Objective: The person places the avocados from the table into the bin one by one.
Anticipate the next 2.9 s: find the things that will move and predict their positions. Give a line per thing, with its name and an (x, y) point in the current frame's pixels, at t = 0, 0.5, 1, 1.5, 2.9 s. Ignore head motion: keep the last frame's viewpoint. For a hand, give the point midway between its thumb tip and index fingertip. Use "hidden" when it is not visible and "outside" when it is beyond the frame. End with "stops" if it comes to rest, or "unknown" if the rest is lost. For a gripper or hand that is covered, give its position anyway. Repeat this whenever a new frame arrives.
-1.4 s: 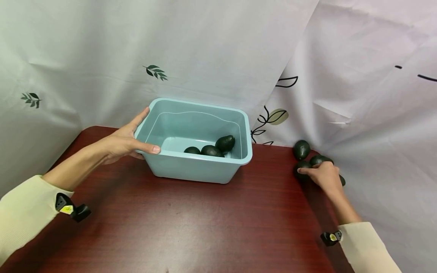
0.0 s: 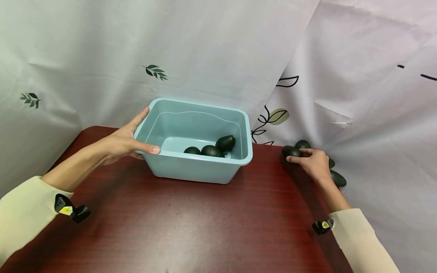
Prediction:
dark green avocado: (292, 154) (293, 143) (290, 137) (287, 130) (264, 114)
right hand: (294, 154) (293, 143) (289, 136) (287, 129) (263, 114)

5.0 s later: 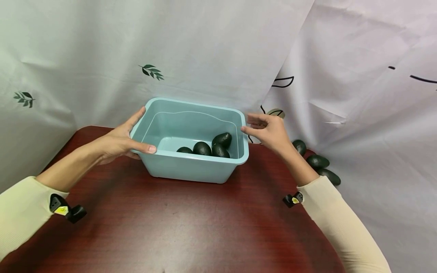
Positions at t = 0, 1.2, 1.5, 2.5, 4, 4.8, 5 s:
dark green avocado: (330, 177) (330, 177) (330, 177) (330, 177) (330, 177) (322, 178) (318, 177)
right hand: (242, 122) (261, 131) (266, 133) (289, 142) (322, 163) (325, 176) (320, 178)

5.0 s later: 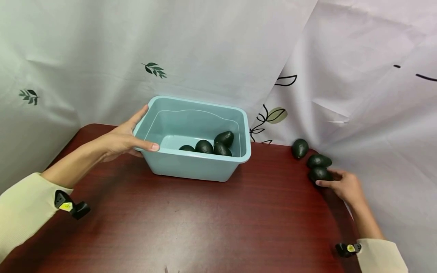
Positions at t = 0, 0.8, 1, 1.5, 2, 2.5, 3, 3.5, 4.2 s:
dark green avocado: (321, 176) (311, 171) (308, 170) (306, 163) (303, 154) (297, 143) (294, 134) (288, 129) (276, 118)
right hand: (322, 177) (313, 173) (311, 171) (306, 164) (303, 154) (298, 143) (294, 134) (288, 128) (276, 118)

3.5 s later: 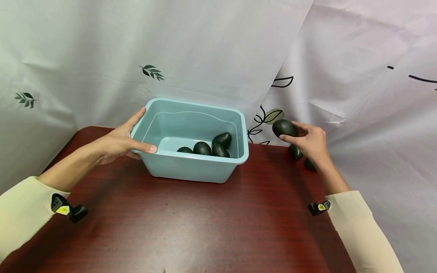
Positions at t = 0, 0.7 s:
dark green avocado: (285, 130) (274, 119)
right hand: (285, 129) (273, 119)

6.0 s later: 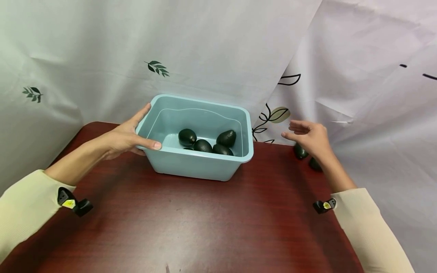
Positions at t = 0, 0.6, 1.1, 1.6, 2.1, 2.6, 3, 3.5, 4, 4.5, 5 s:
dark green avocado: (316, 164) (316, 164) (316, 164) (316, 164) (316, 164) (321, 163) (319, 163) (317, 163) (317, 162) (321, 156) (320, 144)
right hand: (284, 128) (298, 134) (309, 140) (318, 148) (323, 155) (321, 161) (320, 162) (320, 163) (320, 163) (323, 158) (322, 145)

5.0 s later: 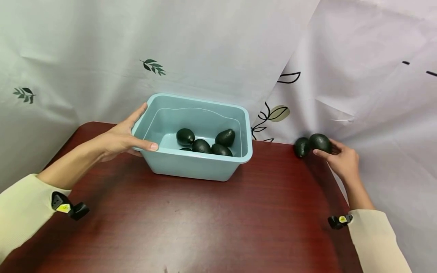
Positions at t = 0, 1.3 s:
dark green avocado: (320, 144) (291, 114)
right hand: (322, 144) (290, 113)

